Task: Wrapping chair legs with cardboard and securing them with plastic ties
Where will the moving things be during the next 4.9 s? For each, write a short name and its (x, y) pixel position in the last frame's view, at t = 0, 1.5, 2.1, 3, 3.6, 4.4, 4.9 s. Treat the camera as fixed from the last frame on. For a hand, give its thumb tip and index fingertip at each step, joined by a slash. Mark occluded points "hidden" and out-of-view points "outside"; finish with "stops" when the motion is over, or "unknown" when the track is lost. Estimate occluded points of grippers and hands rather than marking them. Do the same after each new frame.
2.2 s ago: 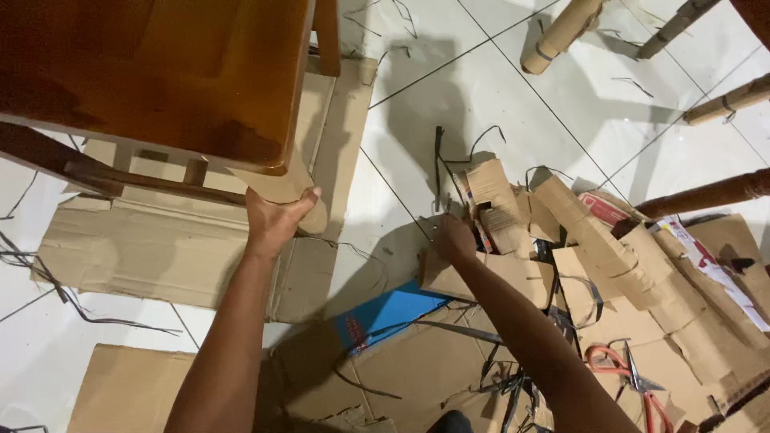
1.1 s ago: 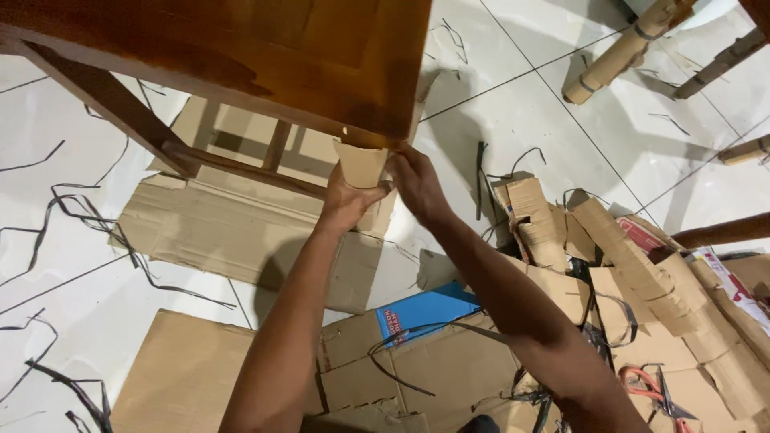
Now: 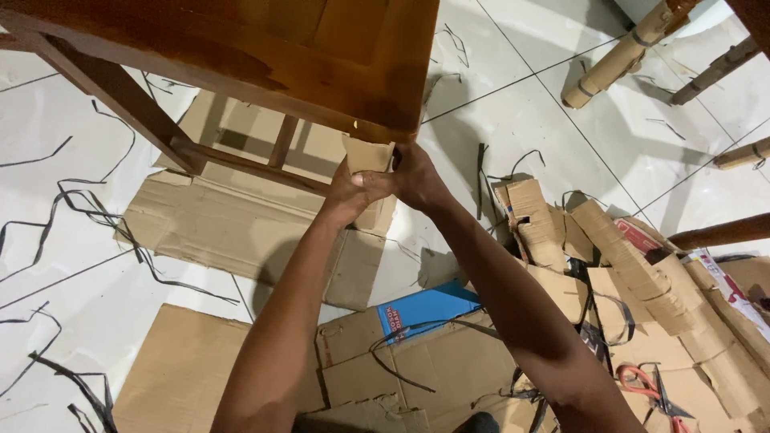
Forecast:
short black plastic tie: hidden (297, 195) (350, 177) (390, 174) (385, 182) stops
left hand: (382, 175)/(377, 153) (340, 170)/(339, 160) (350, 175)/(358, 181) (391, 173)/(386, 174) (395, 176)/(386, 175) (399, 195)/(391, 173) (391, 202)/(385, 171)
right hand: (332, 176)/(354, 145) (346, 169)/(369, 142) (351, 164)/(385, 160) (396, 186)/(394, 191) (402, 173)/(403, 169) (398, 178)/(393, 172) (394, 184)/(387, 183)

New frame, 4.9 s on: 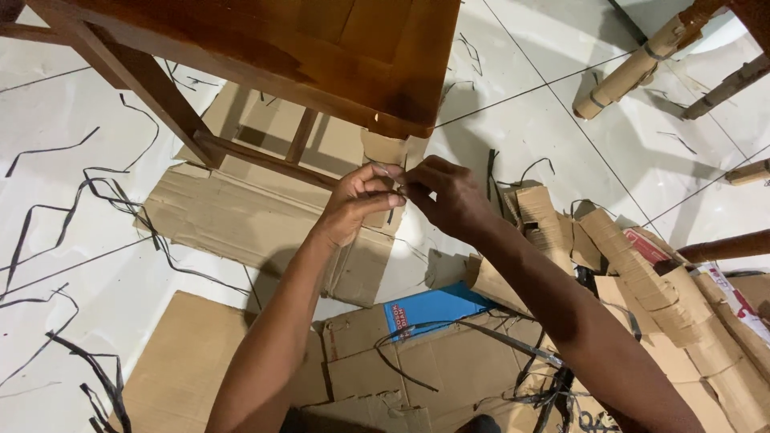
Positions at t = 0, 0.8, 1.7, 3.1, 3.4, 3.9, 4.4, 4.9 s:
short black plastic tie: (401, 185) (392, 168) (387, 175) (394, 166) (395, 165) (392, 167) (396, 157) (398, 161)
left hand: (404, 200)/(399, 170) (385, 172)/(382, 171) (384, 177)/(385, 179) (385, 174)/(389, 178) (386, 177)/(389, 180) (380, 172)/(377, 162) (391, 170)/(399, 164) (392, 165)/(396, 170)
right hand: (408, 182)/(401, 182) (404, 176)/(405, 170) (417, 170)/(412, 173) (414, 162)/(416, 162) (406, 168)/(401, 164) (397, 172)/(395, 168) (406, 168)/(400, 169) (404, 170)/(404, 174)

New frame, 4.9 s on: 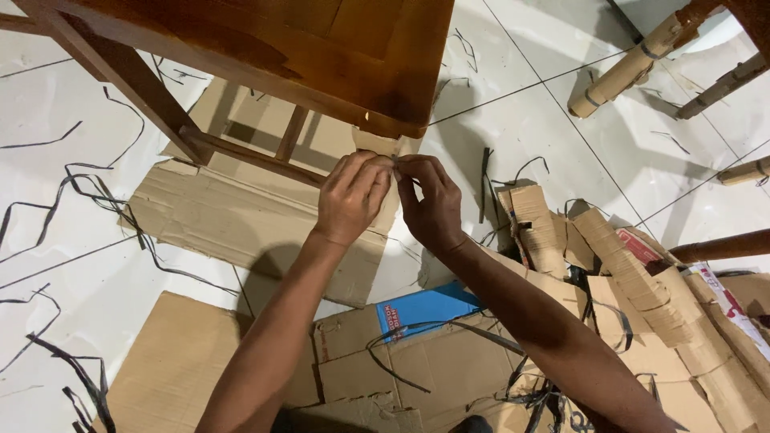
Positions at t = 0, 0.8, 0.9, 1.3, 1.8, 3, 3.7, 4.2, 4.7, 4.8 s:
left hand: (387, 165)/(391, 169) (383, 168)/(388, 166) (383, 168)/(388, 166) (384, 166)/(389, 166) (382, 164)/(389, 165) (377, 166)/(382, 166) (381, 165)/(381, 168) (379, 161)/(378, 166) (390, 182)/(387, 181) (401, 195)/(400, 197)
right hand: (399, 170)/(399, 173) (399, 169)/(399, 166) (398, 169)/(399, 164) (396, 168)/(397, 163) (396, 174)/(395, 168) (395, 178)/(397, 172) (399, 182)/(408, 189) (402, 194)/(405, 209) (446, 226)/(454, 232) (457, 241)/(466, 243)

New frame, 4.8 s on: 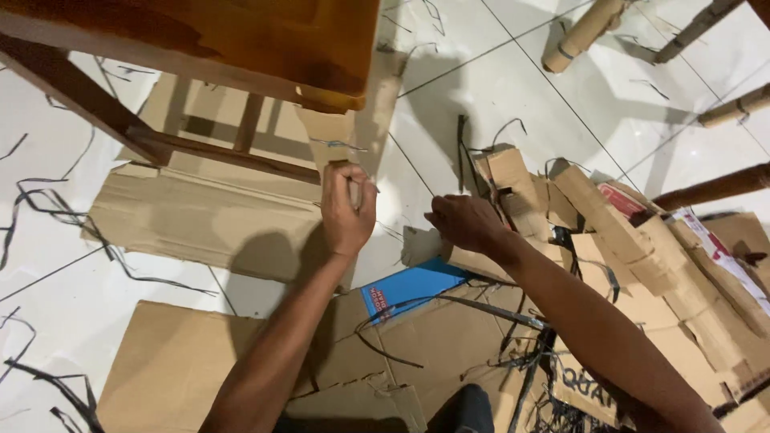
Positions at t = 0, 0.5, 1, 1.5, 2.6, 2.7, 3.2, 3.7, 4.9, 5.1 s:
short black plastic tie: hidden hidden hidden hidden hidden hidden (469, 231) (425, 255) (375, 215) (425, 174)
folded cardboard piece: (493, 262) (520, 249) (516, 255) (497, 307) stops
left hand: (364, 175)/(362, 177) (393, 292)/(390, 291) (390, 310)/(386, 312) (416, 294)/(415, 286) (432, 277)/(431, 274) (434, 276)/(432, 274) (432, 265)/(431, 260) (391, 281)/(389, 280) (327, 211)/(334, 207) (331, 188)/(294, 158)
right hand: (433, 216)/(442, 217) (464, 267)/(462, 268) (460, 243)/(455, 237) (448, 271)/(457, 272) (500, 249)/(511, 246) (503, 256)/(504, 254) (485, 230)/(493, 229) (471, 276)/(468, 271) (408, 215)/(407, 221) (436, 187)/(437, 191)

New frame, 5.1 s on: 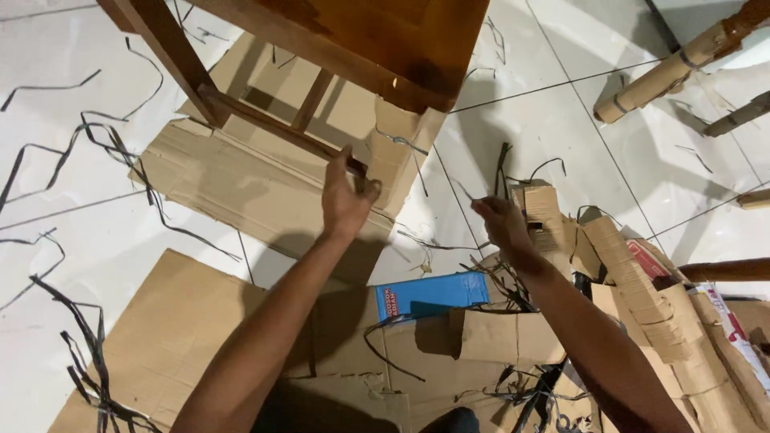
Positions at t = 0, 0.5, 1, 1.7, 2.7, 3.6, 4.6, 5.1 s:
short black plastic tie: (464, 191) (429, 156) (420, 161) (407, 177) (380, 190) (383, 191) (377, 186) (380, 185)
left hand: (376, 184)/(348, 147) (406, 178)/(397, 144) (393, 191)/(380, 131) (369, 134)/(373, 126) (383, 186)/(381, 188) (390, 192)/(386, 185) (385, 201)/(385, 195) (376, 198)/(376, 197)
right hand: (473, 206)/(472, 210) (432, 161)/(437, 163) (406, 153)/(405, 156) (411, 167)/(410, 173) (396, 199)/(398, 199) (389, 209)/(388, 213) (383, 189)/(383, 191) (396, 192)/(389, 189)

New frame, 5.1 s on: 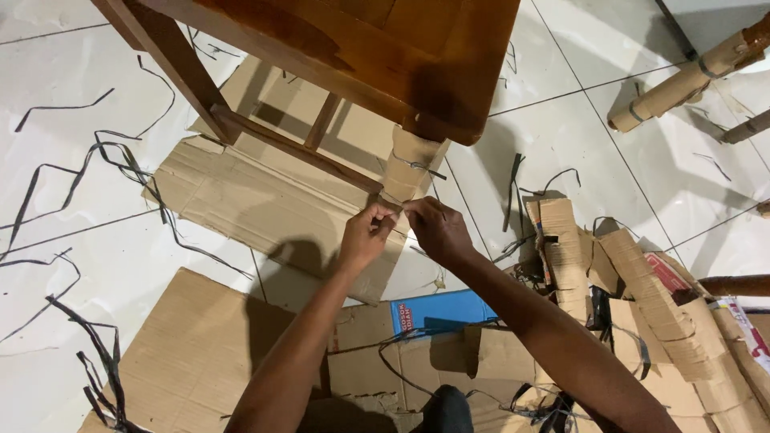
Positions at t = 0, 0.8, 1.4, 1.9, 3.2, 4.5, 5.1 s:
left hand: (391, 219)/(392, 218) (383, 199)/(394, 210) (402, 217)/(399, 203) (404, 218)/(402, 216) (401, 221)/(407, 221) (398, 212)/(402, 209) (397, 211)/(401, 209)

